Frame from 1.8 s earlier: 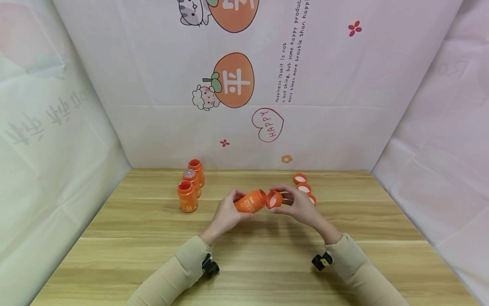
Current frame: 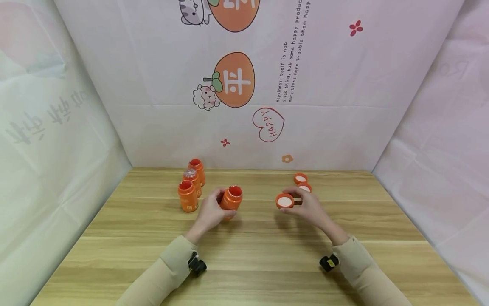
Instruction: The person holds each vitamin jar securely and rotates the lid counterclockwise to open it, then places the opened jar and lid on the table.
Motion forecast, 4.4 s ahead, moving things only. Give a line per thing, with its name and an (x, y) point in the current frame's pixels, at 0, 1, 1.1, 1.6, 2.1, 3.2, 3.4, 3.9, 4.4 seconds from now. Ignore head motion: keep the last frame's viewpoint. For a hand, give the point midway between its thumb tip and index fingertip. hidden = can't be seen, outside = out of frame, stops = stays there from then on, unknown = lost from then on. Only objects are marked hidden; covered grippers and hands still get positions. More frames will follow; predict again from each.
orange vitamin jar: (231, 201) (221, 201) (220, 201) (214, 204) (208, 205) (195, 210) (192, 211) (187, 212) (182, 210)
orange lid with white liner: (284, 201) (296, 209) (297, 209) (302, 212) (307, 213) (311, 215) (312, 214) stops
left hand: (238, 202) (227, 202) (226, 202) (220, 202) (214, 204) (200, 211) (197, 211) (193, 212) (187, 210)
right hand: (287, 201) (298, 208) (299, 209) (306, 210) (309, 213) (314, 215) (316, 215) (320, 215) (321, 214)

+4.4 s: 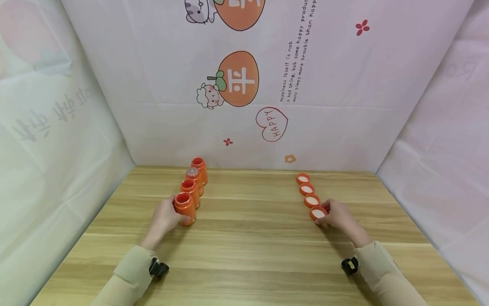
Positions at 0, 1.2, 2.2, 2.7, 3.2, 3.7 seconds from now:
left hand: (189, 209) (185, 212) (187, 231) (196, 232) (214, 227) (226, 211)
right hand: (324, 215) (326, 216) (326, 232) (316, 234) (300, 220) (290, 209)

